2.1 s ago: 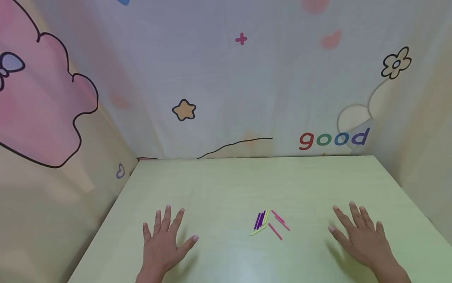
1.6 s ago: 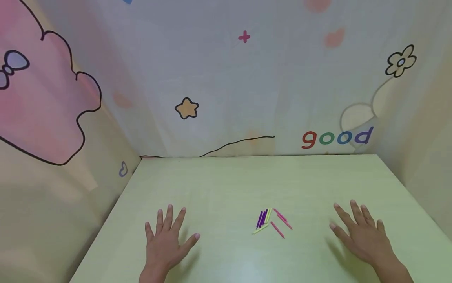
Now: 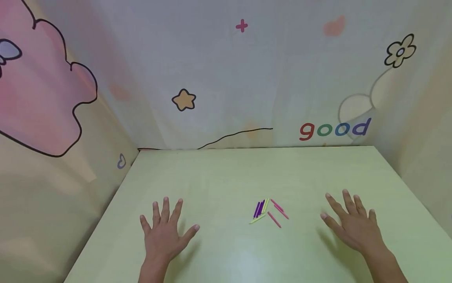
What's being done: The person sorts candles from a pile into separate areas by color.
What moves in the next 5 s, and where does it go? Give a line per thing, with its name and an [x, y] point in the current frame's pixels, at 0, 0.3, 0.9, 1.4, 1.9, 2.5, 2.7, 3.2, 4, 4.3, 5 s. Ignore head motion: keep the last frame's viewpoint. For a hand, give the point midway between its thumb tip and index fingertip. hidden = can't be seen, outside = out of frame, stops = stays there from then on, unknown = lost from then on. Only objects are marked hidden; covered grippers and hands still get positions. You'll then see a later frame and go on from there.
left hand: [194, 208] [195, 209] [208, 211] [222, 208] [237, 208] [248, 207] [250, 207] [254, 206] [255, 207] [254, 209] [251, 209]

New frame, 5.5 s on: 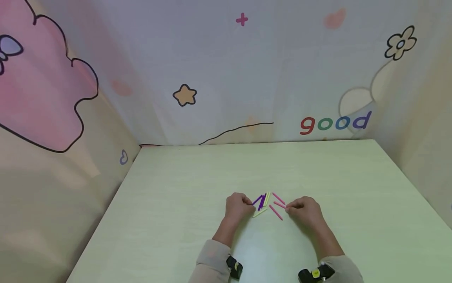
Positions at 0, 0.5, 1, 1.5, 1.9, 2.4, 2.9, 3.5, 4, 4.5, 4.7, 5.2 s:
purple candle: [256, 200] [259, 199] [260, 195] [250, 194] [245, 193] [238, 184] [237, 177] [248, 172] stops
left hand: [253, 202] [253, 201] [254, 196] [244, 194] [239, 192] [234, 184] [232, 178] [244, 174] [247, 174] [249, 174] [249, 175] [252, 184]

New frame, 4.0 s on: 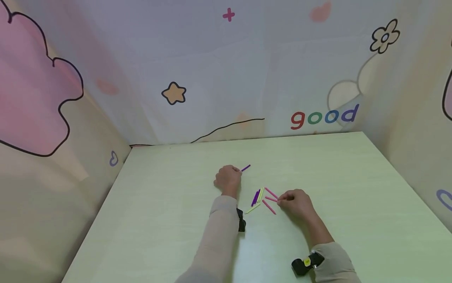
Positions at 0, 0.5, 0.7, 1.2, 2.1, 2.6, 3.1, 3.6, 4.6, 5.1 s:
left hand: [240, 171] [242, 170] [242, 171] [245, 180] [247, 189] [249, 194] [252, 198] [252, 203] [249, 206] [249, 206]

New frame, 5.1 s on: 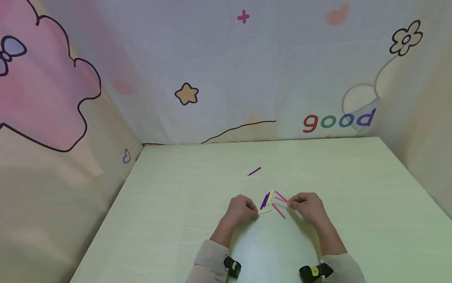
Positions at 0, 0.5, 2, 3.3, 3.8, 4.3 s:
pink candle: [282, 200] [304, 192] [322, 191] stops
right hand: [288, 199] [307, 192] [323, 191] [293, 191] [283, 193] [284, 196]

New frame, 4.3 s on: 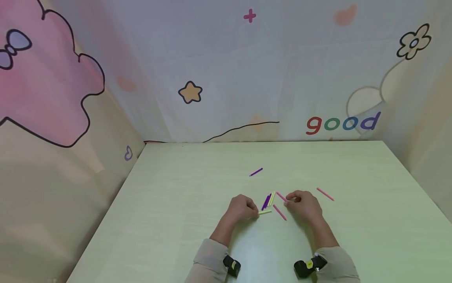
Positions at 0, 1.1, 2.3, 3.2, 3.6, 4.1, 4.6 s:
yellow candle: [264, 212] [265, 209] [230, 196] [218, 192] stops
left hand: [258, 209] [258, 207] [226, 195] [215, 191] stops

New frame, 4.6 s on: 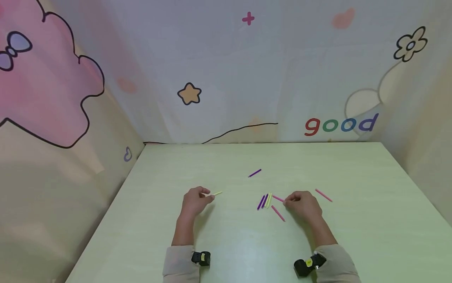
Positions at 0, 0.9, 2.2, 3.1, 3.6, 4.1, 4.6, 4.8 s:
left hand: [215, 191] [236, 199] [263, 203] [268, 203] [269, 202] [266, 203] stops

